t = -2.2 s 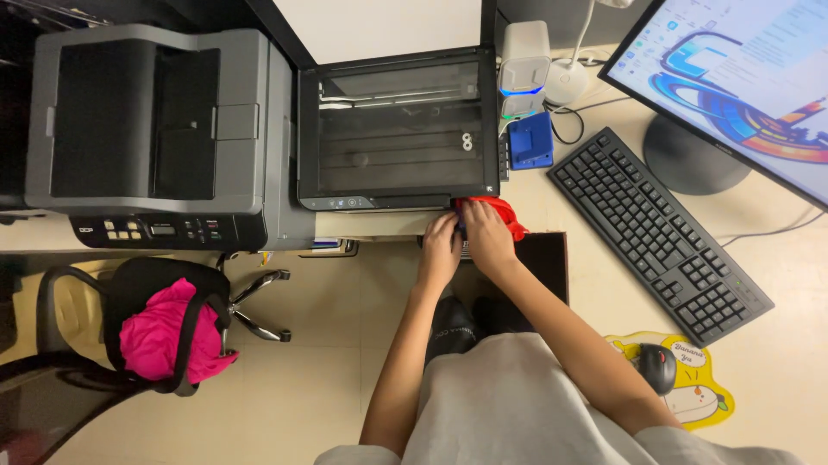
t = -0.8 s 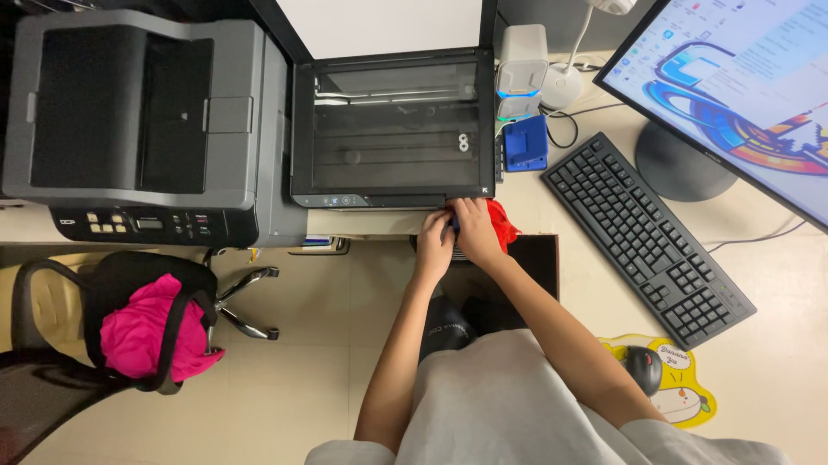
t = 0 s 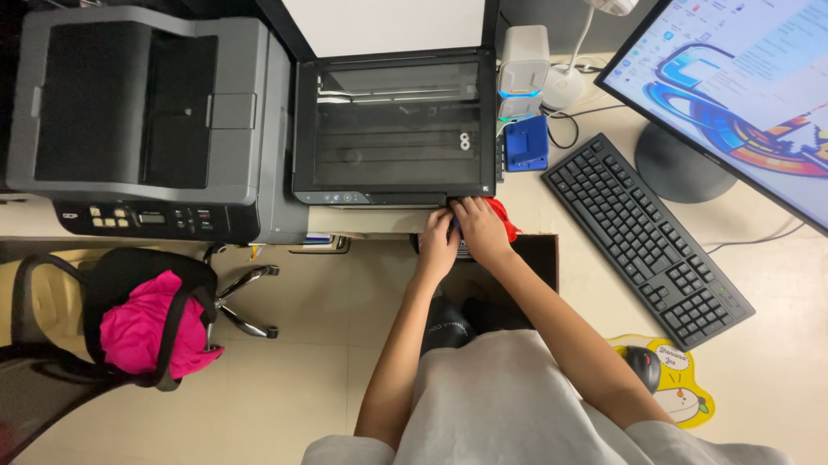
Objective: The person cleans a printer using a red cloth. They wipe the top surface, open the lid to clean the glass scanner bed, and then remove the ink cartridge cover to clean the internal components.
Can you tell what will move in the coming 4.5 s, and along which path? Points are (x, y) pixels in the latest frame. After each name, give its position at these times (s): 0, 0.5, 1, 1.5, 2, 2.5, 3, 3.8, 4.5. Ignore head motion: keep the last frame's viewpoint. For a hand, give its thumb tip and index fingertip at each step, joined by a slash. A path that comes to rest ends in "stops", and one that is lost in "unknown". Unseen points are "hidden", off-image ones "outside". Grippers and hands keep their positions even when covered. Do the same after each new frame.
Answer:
red cloth: (502, 220) (502, 219) (486, 227) (530, 239) (533, 239) (478, 262) (482, 257) stops
left hand: (457, 230)/(451, 211) (459, 231)/(452, 211) (461, 231)/(454, 211) (498, 243)/(500, 224) (524, 247)/(519, 230) (472, 242)/(462, 218) (472, 242)/(456, 212) (474, 243)/(459, 216) (481, 251)/(470, 222)
right hand: (464, 223)/(454, 201) (470, 225)/(468, 197) (487, 215)/(483, 204) (553, 225)/(547, 217) (556, 198)/(555, 188) (471, 222)/(478, 209) (463, 218)/(459, 202) (457, 221)/(451, 213) (474, 226)/(460, 207)

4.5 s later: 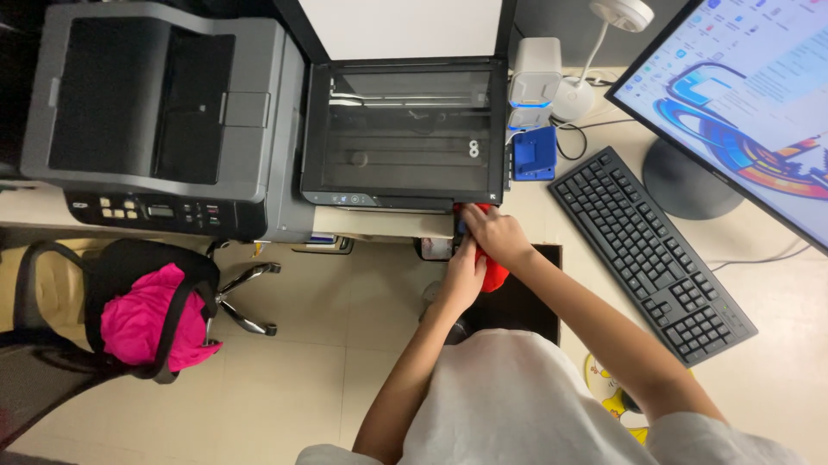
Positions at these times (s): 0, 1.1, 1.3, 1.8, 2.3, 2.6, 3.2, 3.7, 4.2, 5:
red cloth: (490, 264) (487, 282) (487, 281) (485, 280) (485, 281) (481, 280) (475, 281) (460, 277) (457, 281) (470, 276)
left hand: (485, 256)/(476, 227) (478, 265)/(473, 249) (478, 266)/(475, 250) (476, 266)/(471, 249) (475, 265)/(472, 249) (471, 264)/(467, 248) (467, 265)/(466, 249) (455, 261)/(458, 245) (453, 265)/(458, 249) (463, 273)/(471, 256)
right hand: (479, 231)/(466, 211) (474, 235)/(468, 222) (480, 239)/(470, 225) (479, 228)/(471, 221) (476, 233)/(471, 228) (469, 229)/(463, 218) (469, 232)/(468, 221) (466, 231)/(461, 224) (466, 235)/(458, 230) (492, 231)/(495, 220)

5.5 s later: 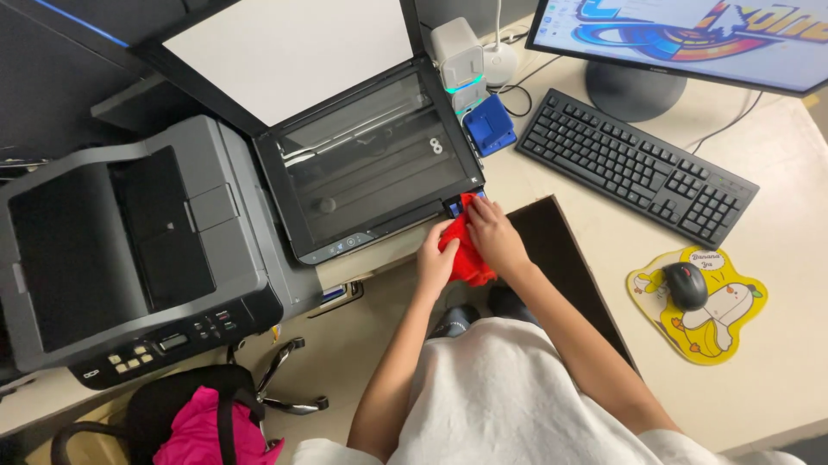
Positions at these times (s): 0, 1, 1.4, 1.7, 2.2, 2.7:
red cloth: (464, 248) (444, 285) (438, 273) (444, 269) (428, 241) (388, 267)
black ink tank cover: (479, 228) (483, 205) (477, 219) stops
left hand: (456, 239)/(451, 221) (432, 271)/(441, 264) (426, 259)/(428, 256) (419, 253)/(435, 245) (347, 274)/(368, 260) (348, 283)/(366, 270)
right hand: (470, 226)/(471, 207) (492, 243)/(496, 210) (480, 246)/(478, 207) (446, 264)/(438, 233) (409, 265)/(378, 250) (395, 259)/(381, 255)

